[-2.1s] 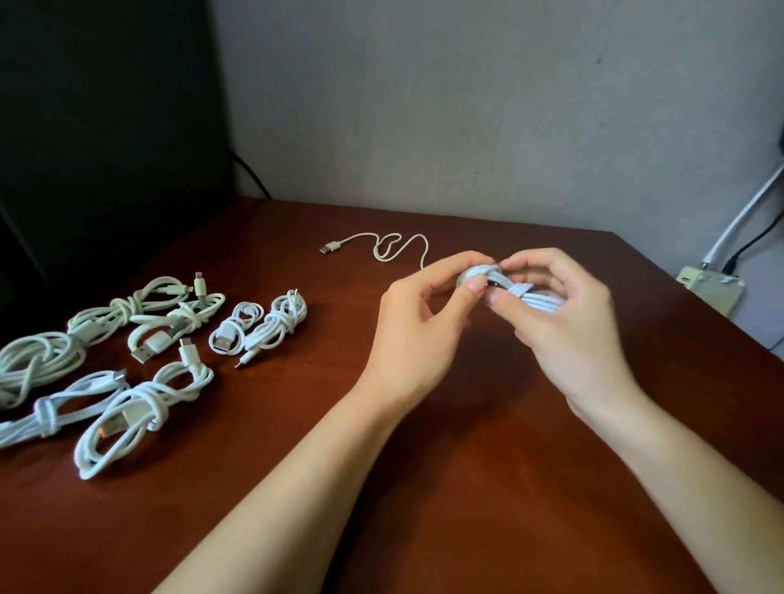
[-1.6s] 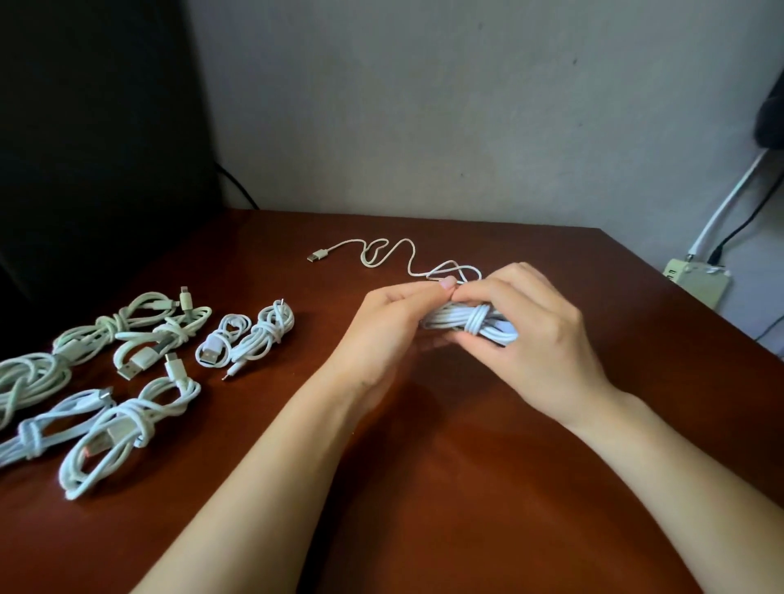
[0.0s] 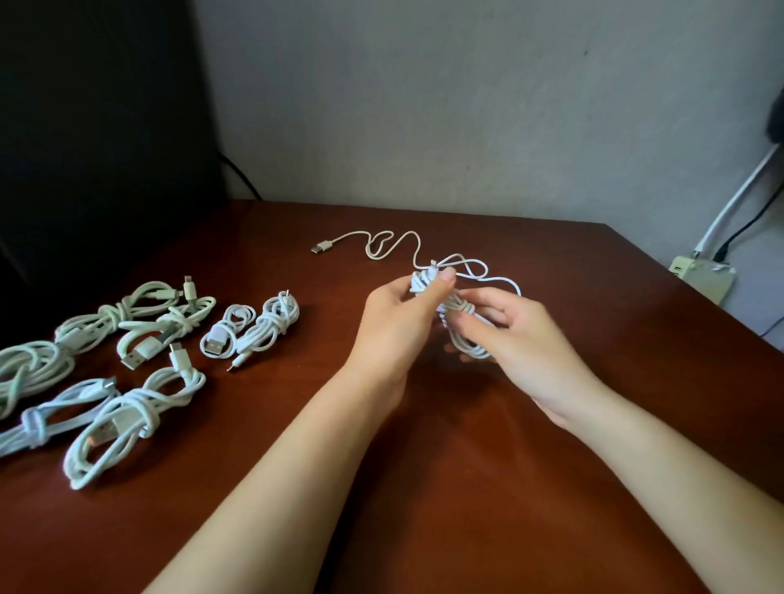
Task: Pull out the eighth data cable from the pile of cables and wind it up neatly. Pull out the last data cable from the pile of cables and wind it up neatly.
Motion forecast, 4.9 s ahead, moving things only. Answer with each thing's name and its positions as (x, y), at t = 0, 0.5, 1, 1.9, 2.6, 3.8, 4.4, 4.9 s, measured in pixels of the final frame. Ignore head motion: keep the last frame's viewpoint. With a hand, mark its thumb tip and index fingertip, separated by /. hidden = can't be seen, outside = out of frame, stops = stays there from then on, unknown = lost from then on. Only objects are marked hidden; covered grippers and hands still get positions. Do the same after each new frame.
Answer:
long white data cable: (453, 306) (458, 311) (412, 341) (234, 393) (202, 416) stops
thin white USB cable: (414, 250) (414, 250) (414, 250) (414, 250) (414, 250) (412, 298) (479, 323) (443, 342)
left hand: (449, 276)/(455, 297) (456, 273)/(465, 290) (437, 290)/(406, 280) (225, 412)/(197, 392) (404, 297)/(383, 304) (394, 319)/(404, 283) (479, 269)/(461, 254) (395, 300)/(370, 251)
right hand: (449, 313)/(439, 298) (449, 312)/(445, 304) (398, 305)/(396, 286) (215, 369)/(268, 393) (449, 299)/(446, 292) (464, 339)/(453, 331) (459, 330)/(455, 287) (474, 317)/(467, 321)

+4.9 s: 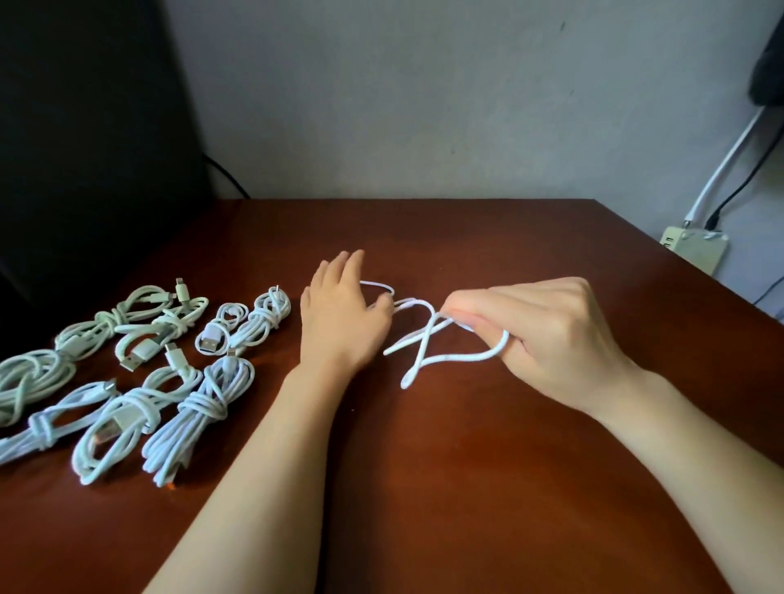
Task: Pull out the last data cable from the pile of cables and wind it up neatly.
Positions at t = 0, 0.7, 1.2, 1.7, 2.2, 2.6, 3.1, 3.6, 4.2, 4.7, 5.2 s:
thin white USB cable: (426, 325) (456, 294) (426, 293) (447, 274) (447, 271) (461, 251) (417, 271) (426, 282) (406, 255) (394, 253) (427, 292)
left hand: (382, 288)/(356, 242) (398, 286)/(366, 303) (354, 237)/(379, 264) (437, 263)/(429, 279) (403, 303)/(414, 277) (459, 286)/(456, 297) (404, 261)/(418, 288) (440, 249)/(469, 275) (417, 233)/(451, 238) (408, 229)/(417, 243) (441, 276)/(445, 298)
right hand: (452, 298)/(448, 303) (553, 222)/(540, 226) (539, 307)/(509, 240) (443, 301)/(466, 314) (517, 243)/(495, 257) (533, 230)/(518, 246) (472, 285)/(480, 314) (456, 290)/(462, 321) (454, 298)/(442, 302) (464, 279)/(443, 269) (451, 290)/(473, 273)

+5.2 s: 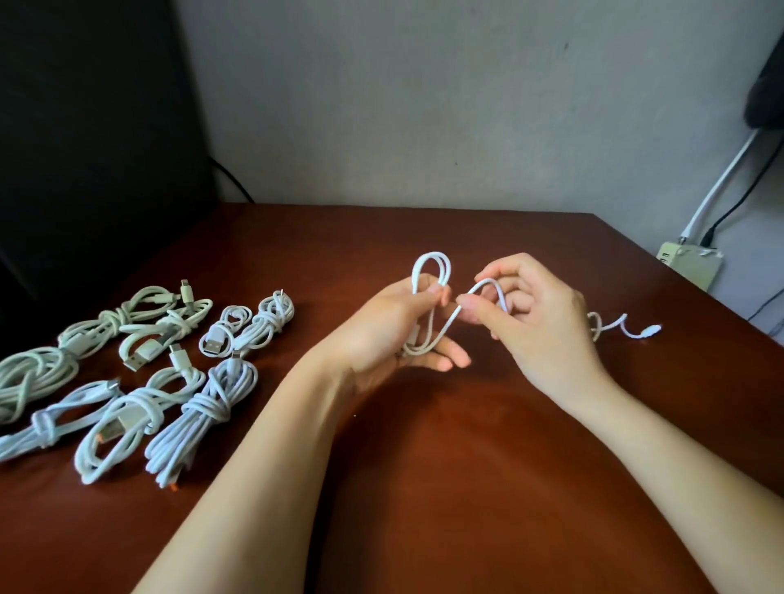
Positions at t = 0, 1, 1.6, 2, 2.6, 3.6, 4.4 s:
thin white USB cable: (431, 300) (415, 261) (443, 272) (448, 278) (389, 277) (358, 265) (463, 320)
left hand: (446, 284)/(450, 307) (429, 260)/(444, 277) (489, 271)/(469, 306) (494, 264)/(495, 299) (373, 222)/(419, 242) (338, 211)/(389, 238) (518, 338)/(507, 349)
right hand: (456, 298)/(478, 283) (468, 303)/(451, 284) (456, 306)/(451, 304) (455, 317)/(459, 313) (431, 322)/(439, 334) (464, 301)/(452, 356) (481, 279)/(492, 294)

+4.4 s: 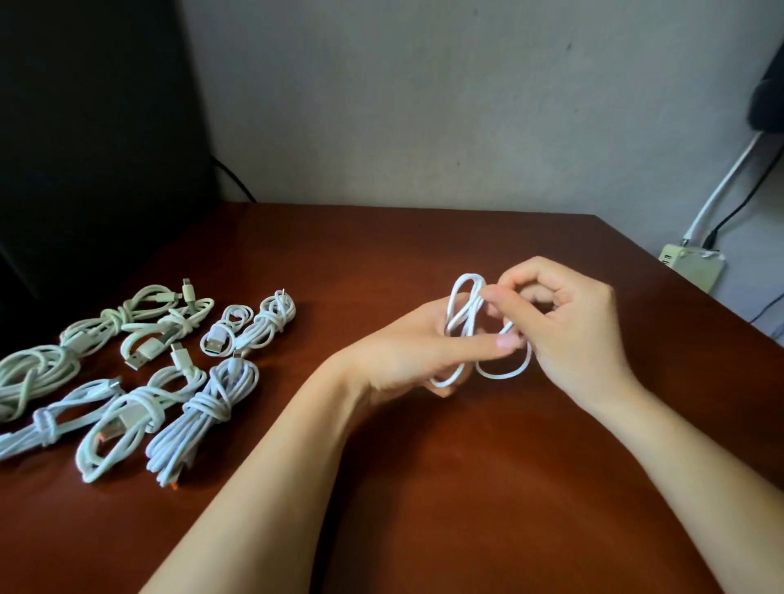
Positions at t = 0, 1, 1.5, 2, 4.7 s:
thin white USB cable: (466, 321) (413, 271) (367, 263) (414, 279) (483, 344)
left hand: (520, 339)/(509, 350) (431, 262)/(457, 275) (386, 251)/(405, 260) (437, 279)/(436, 312) (464, 310)/(453, 348)
right hand: (484, 280)/(494, 295) (467, 309)/(473, 310) (461, 324)/(455, 306) (431, 355)/(424, 345) (482, 301)/(482, 307)

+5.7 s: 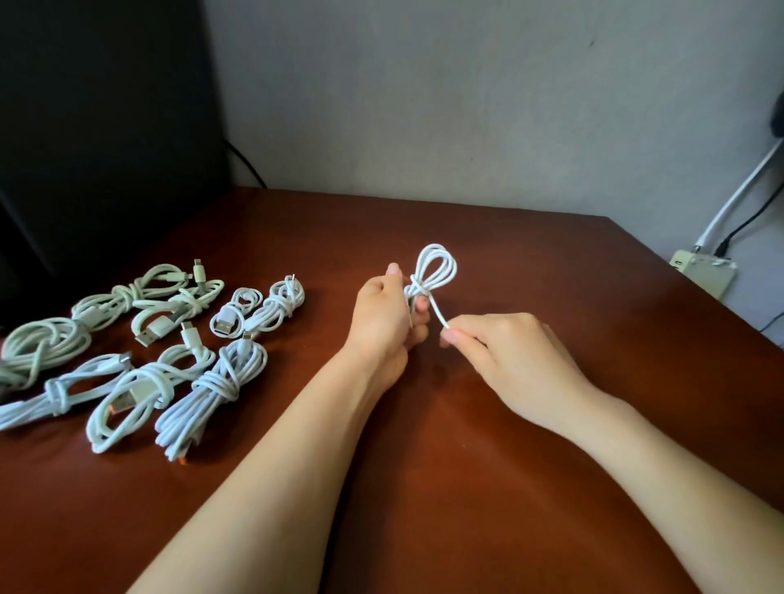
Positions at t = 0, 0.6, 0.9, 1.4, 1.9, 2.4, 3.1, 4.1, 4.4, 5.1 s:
thin white USB cable: (425, 279) (450, 309) (477, 326) (520, 341) (466, 265) (467, 263) (470, 264) (515, 292) (503, 300) (497, 300)
left hand: (392, 263)/(416, 281) (437, 269)/(429, 300) (467, 291)/(458, 326) (499, 309)/(494, 348) (468, 269)/(469, 263) (455, 253)/(458, 287) (467, 264)/(476, 272) (505, 278)/(542, 259) (526, 308)/(545, 280) (508, 308)/(517, 312)
right hand: (444, 323)/(440, 345) (433, 337)/(456, 350) (481, 289)/(481, 301) (502, 278)/(513, 308) (474, 290)/(468, 316) (479, 289)/(479, 292) (478, 299)/(465, 304) (523, 253)/(560, 267) (521, 261)/(529, 265) (497, 290)/(510, 279)

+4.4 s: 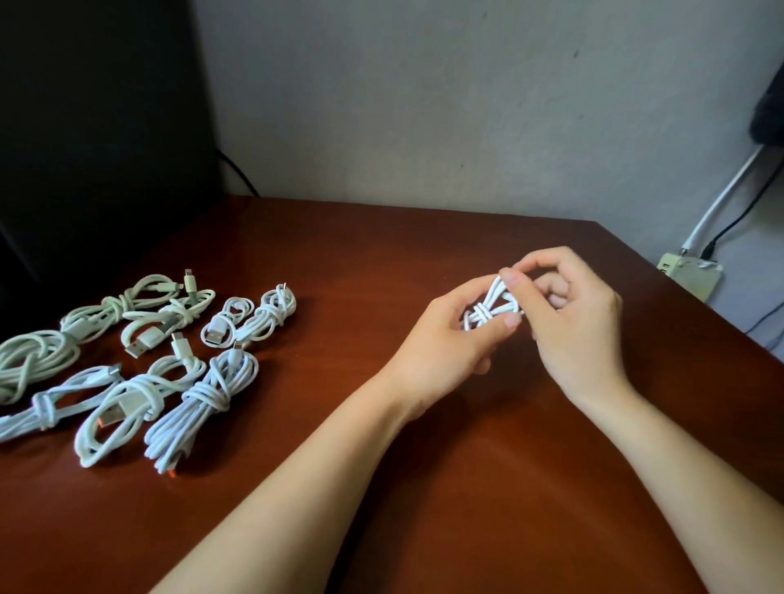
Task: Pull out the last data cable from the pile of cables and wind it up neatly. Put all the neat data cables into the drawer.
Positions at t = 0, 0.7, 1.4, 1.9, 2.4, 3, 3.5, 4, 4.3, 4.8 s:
thin white USB cable: (490, 307) (485, 307) (452, 359) (449, 335) (451, 349) (388, 319) (329, 306) (316, 317) (316, 334) (316, 334)
left hand: (514, 314)/(532, 286) (497, 315)/(506, 317) (467, 316)/(481, 329) (452, 274)/(473, 306) (457, 299)/(478, 327) (399, 346)/(382, 305) (306, 343)/(315, 328) (329, 340)/(309, 325) (377, 443)/(367, 379) outside
right hand: (508, 268)/(515, 272) (485, 297)/(498, 286) (461, 318)/(474, 322) (459, 295)/(475, 296) (464, 304)/(466, 308) (399, 301)/(387, 303) (347, 308)/(336, 296) (335, 319)/(332, 283) (392, 423)/(371, 382) outside

